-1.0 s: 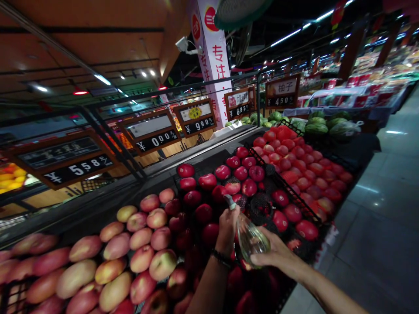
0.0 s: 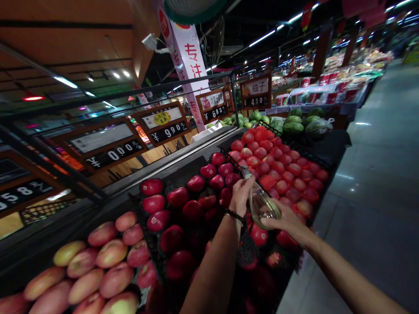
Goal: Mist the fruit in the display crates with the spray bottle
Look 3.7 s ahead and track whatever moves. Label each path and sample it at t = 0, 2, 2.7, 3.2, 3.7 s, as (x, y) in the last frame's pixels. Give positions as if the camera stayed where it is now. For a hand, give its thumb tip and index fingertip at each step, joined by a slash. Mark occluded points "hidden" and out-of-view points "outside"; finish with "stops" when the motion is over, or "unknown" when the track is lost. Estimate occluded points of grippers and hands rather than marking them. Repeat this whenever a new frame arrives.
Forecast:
clear yellowish spray bottle: (261, 203) outside (156, 255) outside outside
left hand: (256, 177)/(254, 183) outside (145, 225)/(154, 227) (214, 287)/(217, 285) (228, 284)/(230, 281)
right hand: (261, 220)/(259, 204) outside (152, 289)/(163, 254) outside/(235, 312) outside

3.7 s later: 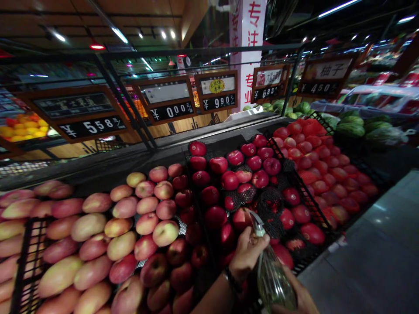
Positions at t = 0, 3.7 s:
clear yellowish spray bottle: (271, 275) outside
left hand: (268, 237)/(263, 238) (259, 289)/(252, 286)
right hand: (272, 298)/(268, 268) outside

